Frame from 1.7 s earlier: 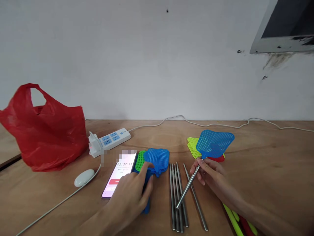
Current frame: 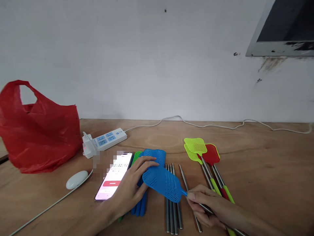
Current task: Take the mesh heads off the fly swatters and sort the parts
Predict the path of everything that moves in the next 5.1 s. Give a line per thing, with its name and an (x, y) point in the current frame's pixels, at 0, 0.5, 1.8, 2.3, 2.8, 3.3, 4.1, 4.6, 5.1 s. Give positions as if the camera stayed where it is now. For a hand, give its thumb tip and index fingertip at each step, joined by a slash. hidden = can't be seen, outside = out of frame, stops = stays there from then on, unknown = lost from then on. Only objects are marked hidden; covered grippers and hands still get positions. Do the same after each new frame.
blue mesh swatter head: (163, 183) (165, 179) (152, 160) (153, 160) (154, 163) (158, 171) (160, 164) (153, 161) (153, 160)
metal rod: (212, 212) (212, 215) (203, 202) (211, 199) (204, 197) (182, 197) stops
metal rod: (189, 195) (189, 195) (187, 199) (191, 200) (179, 199) stops
left hand: (150, 175)/(159, 166) (154, 175)/(150, 183) (145, 156)/(141, 162) (146, 156)/(145, 163) (147, 158)/(146, 164) (152, 164)/(150, 172) (152, 167)/(156, 168) (148, 166)/(150, 166) (152, 174)/(156, 164)
right hand: (187, 191)/(200, 210) (185, 192)/(200, 209) (181, 189)/(197, 205) (185, 182)/(191, 191) (190, 170)/(187, 160) (188, 179)/(182, 166) (189, 178)/(178, 169) (189, 175)/(180, 173) (188, 178)/(181, 178)

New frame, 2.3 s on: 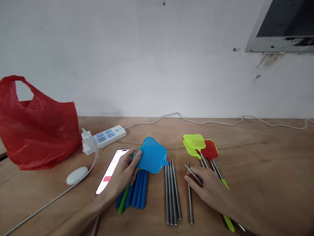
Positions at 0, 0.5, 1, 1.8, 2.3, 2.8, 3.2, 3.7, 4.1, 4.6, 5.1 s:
blue mesh swatter head: (152, 155) (153, 158) (158, 166) (159, 159) (152, 157) (153, 156) (153, 156) (157, 156) (157, 156) (156, 155) (154, 157)
metal rod: (209, 191) (202, 190) (181, 190) stops
metal rod: (190, 193) (178, 192) stops
left hand: (145, 151)/(144, 158) (146, 154)/(145, 159) (151, 159)/(149, 167) (151, 162)/(155, 163) (148, 161)/(149, 162) (152, 169)/(155, 159) (156, 179)/(157, 160) (155, 175)/(153, 154) (157, 177)/(158, 157) (157, 179)/(158, 158) (157, 178)/(156, 161)
right hand: (184, 177)/(190, 185) (189, 164)/(185, 156) (186, 173)/(180, 161) (188, 172)/(177, 164) (187, 170)/(179, 168) (186, 172)/(179, 173) (185, 173)/(179, 174) stops

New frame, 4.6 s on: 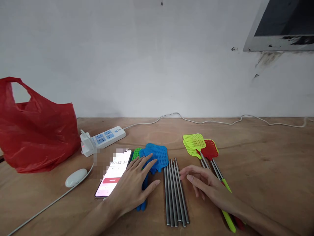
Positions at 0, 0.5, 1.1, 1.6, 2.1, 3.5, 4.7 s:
lime mesh swatter head: (195, 142) (195, 142) (195, 142) (195, 142) (193, 142) (211, 149) (201, 150)
lime swatter handle: hidden hidden hidden (227, 208) (224, 202) (158, 188) (156, 180)
metal rod: (204, 160) (204, 160) (204, 160) (204, 160) (205, 163) (183, 165) (168, 153)
left hand: (158, 180)/(158, 159) (158, 179)/(156, 161) (151, 173)/(154, 162) (152, 173)/(156, 163) (159, 186)/(155, 196) (164, 190)/(159, 195) (156, 183)/(153, 188)
right hand: (186, 175)/(180, 177) (186, 175)/(180, 177) (187, 174)/(180, 176) (199, 164)/(195, 162) (205, 162)/(202, 156) (193, 165)/(186, 162) (207, 150)/(210, 142)

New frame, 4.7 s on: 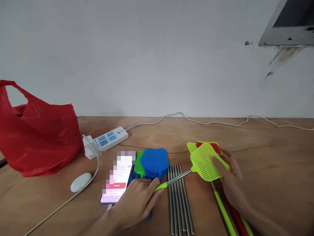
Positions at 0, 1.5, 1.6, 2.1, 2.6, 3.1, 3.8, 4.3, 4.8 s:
lime mesh swatter head: (209, 162) (226, 177) (229, 178) (224, 193) (222, 195) (214, 185) (223, 186) (213, 167) (220, 170)
lime swatter handle: (160, 187) hidden (150, 205) (140, 203) (149, 206) (150, 202) (169, 214) (169, 204) (173, 203)
metal rod: (179, 177) (179, 209) (179, 211) (175, 206) (174, 217) (171, 209) (185, 235) (185, 207) (189, 211)
left hand: (161, 191)/(158, 195) (156, 204)/(149, 213) (155, 207)/(147, 214) (148, 206)/(140, 212) (156, 205)/(149, 213) (159, 201)/(149, 211) (176, 212)/(163, 226) (172, 203)/(171, 212) (175, 201)/(170, 212)
right hand: (213, 158)/(217, 148) (199, 189)/(201, 196) (199, 191)/(201, 198) (222, 170)/(216, 162) (217, 172)/(214, 167) (216, 165)/(214, 172) (196, 191)/(190, 192) (194, 177)/(189, 180) (194, 179)/(192, 185)

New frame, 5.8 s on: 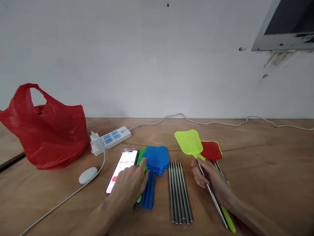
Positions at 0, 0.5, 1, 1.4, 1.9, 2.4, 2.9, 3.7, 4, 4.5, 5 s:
lime mesh swatter head: (189, 142) (175, 157) (168, 169) (169, 167) (162, 160) (167, 173) (162, 161) (161, 161) (163, 159) (161, 157) (161, 157)
lime swatter handle: (143, 184) (143, 190) stops
metal rod: (212, 194) (217, 203) (214, 208) (216, 209) (216, 208) (216, 200) (213, 199) (212, 194) (206, 198) (196, 187) (188, 187)
left hand: (145, 169)/(145, 159) (156, 161)/(158, 149) (155, 165)/(160, 157) (154, 163)/(156, 163) (153, 157)/(153, 155) (161, 162)/(161, 159) (159, 161)/(160, 163) (156, 162)/(156, 157) (164, 175)/(166, 166) (161, 171)/(161, 160) (162, 172)/(164, 167)
right hand: (196, 156)/(195, 167) (191, 173)/(198, 187) (188, 182)/(198, 198) (188, 183)/(201, 200) (189, 179)/(206, 200) (191, 172)/(182, 173) (195, 166)/(187, 160) (198, 161)/(193, 163) (190, 168)/(186, 165) (191, 173)/(187, 158) (197, 171)/(193, 169)

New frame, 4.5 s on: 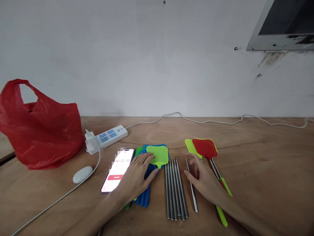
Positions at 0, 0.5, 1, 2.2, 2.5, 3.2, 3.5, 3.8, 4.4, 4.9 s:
metal rod: (182, 187) (182, 187) (182, 187) (182, 187) (182, 187) (182, 187) (182, 187) (191, 189) (201, 196) (193, 168)
metal rod: (191, 184) (184, 185) (184, 185) (184, 185) (184, 185) (184, 185) (184, 185) (197, 191) (202, 184) (200, 165)
lime fly swatter with metal shaft: (205, 174) (204, 174) (204, 174) (202, 179) (203, 180) (202, 183) (203, 180) (203, 183) stops
left hand: (157, 169)/(158, 158) (158, 170)/(160, 165) (157, 169)/(159, 166) (162, 184)/(163, 187) (164, 192)/(166, 194) (165, 203)/(175, 189) (166, 204)/(174, 188) (168, 204)/(173, 188) (168, 200)/(173, 189) (167, 200)/(172, 190)
right hand: (187, 170)/(184, 156) (193, 168)/(189, 167) (199, 168)/(193, 163) (194, 161)/(194, 156) (193, 158)/(192, 158) (192, 162)/(192, 152) (195, 162)/(196, 149) (191, 168)/(192, 166) (194, 174)/(187, 167) (191, 167)/(188, 161)

